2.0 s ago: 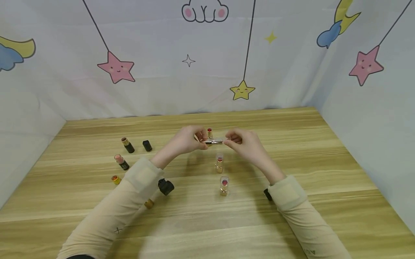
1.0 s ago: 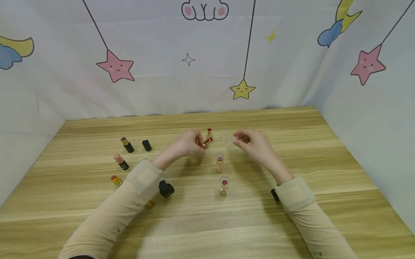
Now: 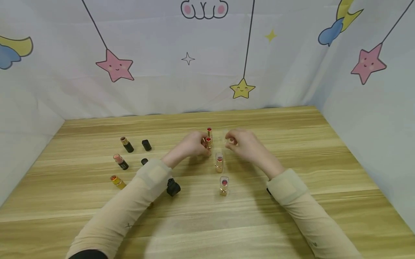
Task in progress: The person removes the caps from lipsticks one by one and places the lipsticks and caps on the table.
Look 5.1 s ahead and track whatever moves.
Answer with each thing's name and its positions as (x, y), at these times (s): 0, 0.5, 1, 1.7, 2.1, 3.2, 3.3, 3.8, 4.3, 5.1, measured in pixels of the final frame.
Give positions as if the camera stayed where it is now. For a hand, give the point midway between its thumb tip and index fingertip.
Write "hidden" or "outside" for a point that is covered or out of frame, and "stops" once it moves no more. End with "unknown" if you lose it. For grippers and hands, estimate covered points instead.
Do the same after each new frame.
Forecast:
left hand: (206, 149) (206, 151) (206, 151) (200, 147) (209, 160) (214, 170) (214, 170) (215, 169) (209, 165) (206, 164)
right hand: (222, 142) (221, 144) (220, 145) (223, 142) (218, 146) (211, 158) (211, 158) (215, 156) (219, 156) (221, 160)

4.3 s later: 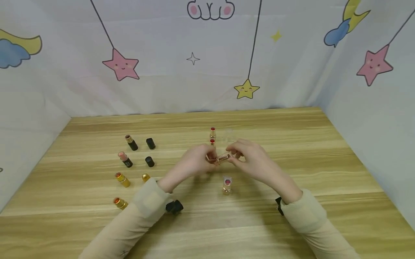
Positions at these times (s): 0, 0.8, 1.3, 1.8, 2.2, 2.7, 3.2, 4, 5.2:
clear plastic lipstick cap: (227, 156) (228, 159) (228, 159) (228, 158) (228, 158) (228, 158) (229, 158) (236, 154) (239, 155)
right hand: (222, 156) (225, 160) (225, 160) (226, 159) (226, 159) (225, 159) (226, 159) (234, 155) (235, 153)

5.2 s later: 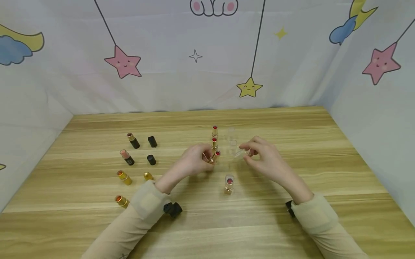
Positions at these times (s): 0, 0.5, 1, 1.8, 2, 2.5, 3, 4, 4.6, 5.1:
left hand: (209, 164) (211, 165) (212, 165) (211, 166) (211, 166) (204, 165) (213, 184) (225, 190) stops
right hand: (237, 152) (234, 154) (232, 157) (229, 158) (228, 157) (232, 153) (227, 163) (220, 180) (220, 181) (229, 179)

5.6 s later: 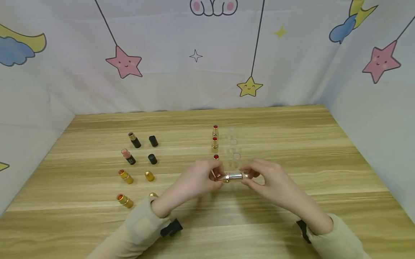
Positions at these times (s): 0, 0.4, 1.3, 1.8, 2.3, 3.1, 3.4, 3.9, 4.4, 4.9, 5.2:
gold lipstick with red tip: (230, 177) (229, 175) (229, 177) (228, 177) (225, 176) (221, 175) (220, 174) (217, 177) (218, 182) stops
clear plastic lipstick cap: (241, 176) (239, 174) (240, 176) (240, 175) (244, 175) (247, 175) (248, 174) (249, 177) (244, 179) stops
right hand: (236, 177) (237, 175) (238, 176) (238, 177) (241, 175) (247, 175) (247, 174) (243, 175) (238, 176) stops

